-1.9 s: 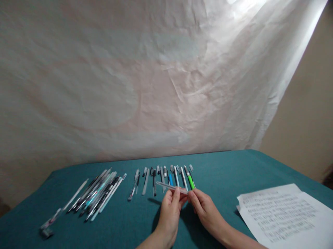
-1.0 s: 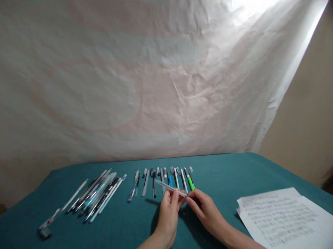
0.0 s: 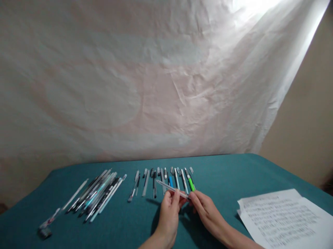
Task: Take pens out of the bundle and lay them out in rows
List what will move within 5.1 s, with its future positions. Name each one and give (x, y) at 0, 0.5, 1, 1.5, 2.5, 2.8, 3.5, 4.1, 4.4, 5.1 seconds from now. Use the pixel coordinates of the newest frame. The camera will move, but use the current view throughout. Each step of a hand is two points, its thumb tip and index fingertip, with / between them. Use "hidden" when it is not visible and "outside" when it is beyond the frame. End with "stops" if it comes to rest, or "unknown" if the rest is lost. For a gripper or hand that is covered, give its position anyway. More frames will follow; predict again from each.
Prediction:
thin dark ink refill: hidden hidden hidden hidden hidden hidden (191, 198) (207, 174) (200, 178) (199, 182)
left hand: (179, 192)/(183, 194) (177, 191)/(181, 193) (173, 190)/(176, 193) (175, 190)/(177, 194) (176, 190)/(180, 193) (176, 190)/(180, 193) (175, 191)/(178, 193) (173, 191)/(178, 193) (175, 191)/(179, 194) (182, 193)/(185, 196)
right hand: (191, 196)/(189, 205) (189, 200)/(189, 202) (190, 198)/(190, 202) (195, 176)/(196, 179) (193, 176)/(194, 176) (193, 175)/(194, 175) (204, 205)/(195, 202) (221, 185)/(213, 182) (211, 187)/(205, 184) (197, 187)/(197, 187)

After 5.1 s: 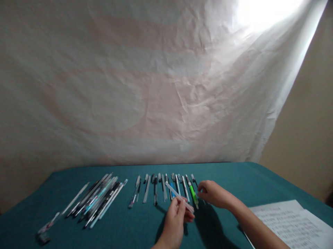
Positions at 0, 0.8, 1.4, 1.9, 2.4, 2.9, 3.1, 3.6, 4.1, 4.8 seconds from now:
translucent pen barrel: (180, 197) (202, 186) (200, 188) (195, 193) (196, 188) stops
white and pale blue pen: (109, 203) (109, 203) (109, 203) (109, 203) hidden hidden hidden (158, 184) (182, 223) (177, 223)
clear pen cap: (125, 182) (125, 182) (125, 182) (125, 182) hidden hidden hidden (165, 172) (185, 195) (182, 196)
left hand: (185, 200)/(188, 203) (196, 211)/(197, 211) (196, 212)/(197, 211) (196, 214)/(197, 213) (138, 184)/(136, 186) unknown
right hand: (199, 194)/(199, 194) (201, 181)/(204, 187) (199, 181)/(202, 186) (199, 181)/(201, 187) (202, 181)/(203, 184) (202, 180)/(202, 184) (202, 180)/(202, 184) (199, 174)/(198, 179) (183, 187)/(184, 195) (180, 190)/(184, 202)

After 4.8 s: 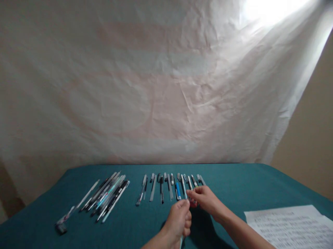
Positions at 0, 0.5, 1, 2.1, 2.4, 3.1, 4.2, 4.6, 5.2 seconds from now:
white and pale blue pen: (184, 221) (187, 223) (193, 224) (194, 225) (195, 224) (192, 223) (192, 218) stops
clear pen cap: (189, 196) (195, 185) (210, 176) (206, 178) stops
left hand: (189, 197)/(193, 205) (191, 200)/(196, 207) (196, 209)/(198, 204) (198, 207)/(199, 208) (197, 206)/(199, 209) (192, 201)/(195, 204) stops
right hand: (187, 190)/(190, 201) (194, 181)/(194, 189) (209, 178)/(209, 174) (210, 182)/(207, 179) (209, 181)/(206, 179) (186, 191)/(192, 197) (190, 187)/(192, 194) stops

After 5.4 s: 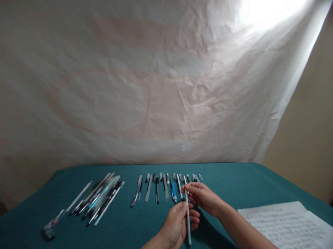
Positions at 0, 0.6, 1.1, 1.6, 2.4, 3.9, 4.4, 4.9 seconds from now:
white and pale blue pen: (188, 217) (189, 219) (189, 219) (189, 218) (196, 222) (188, 221) (190, 206) (197, 189)
thin ink refill with clear end: hidden hidden hidden hidden (211, 180) hidden (210, 197) (210, 197)
left hand: (186, 201)/(191, 206) (188, 202)/(193, 209) (188, 202)/(193, 209) (188, 201)/(192, 208) (201, 214)/(202, 221) (186, 201)/(192, 207) (190, 203)/(195, 211) (192, 205)/(198, 215)
right hand: (187, 186)/(184, 190) (206, 179)/(206, 178) (203, 182)/(204, 183) (198, 179)/(198, 187) (213, 165)/(210, 166) (189, 195)/(190, 201) (195, 187)/(194, 193) (199, 176)/(198, 179)

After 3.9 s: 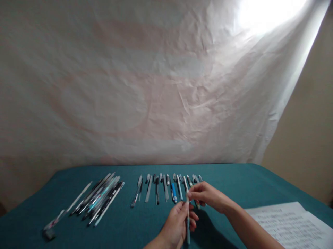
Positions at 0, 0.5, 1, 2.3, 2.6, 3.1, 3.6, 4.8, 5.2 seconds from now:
white and pale blue pen: (188, 221) (191, 206) (197, 189) (210, 188) stops
white patterned pen: (110, 204) (110, 204) (110, 204) (110, 204) (119, 203) (138, 202) (160, 201) (179, 221) (182, 223)
translucent white pen cap: hidden hidden hidden hidden hidden hidden (170, 172) (183, 196) (196, 175)
left hand: (186, 201)/(192, 207) (190, 203)/(195, 211) (192, 204)/(198, 215) (154, 188)/(152, 189) (123, 185)/(121, 186) (121, 188)/(122, 189) (167, 179)/(168, 183) (183, 197)/(188, 205) (187, 203)/(190, 205)
right hand: (189, 195)/(189, 200) (195, 187)/(194, 193) (199, 177)/(198, 180) (211, 178)/(209, 179) (210, 179)/(209, 179) (213, 176)/(212, 177) (199, 173)/(195, 177) (182, 190)/(185, 201) (197, 174)/(195, 179)

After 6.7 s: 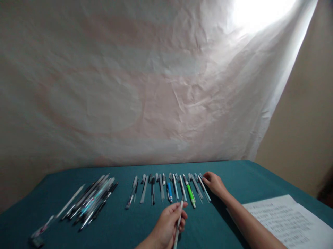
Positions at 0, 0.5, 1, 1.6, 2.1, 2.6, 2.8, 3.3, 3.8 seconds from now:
right hand: (204, 178)/(204, 178) (183, 185)/(184, 193) (178, 192)/(183, 199) (181, 192)/(177, 197) (181, 193)/(178, 197) stops

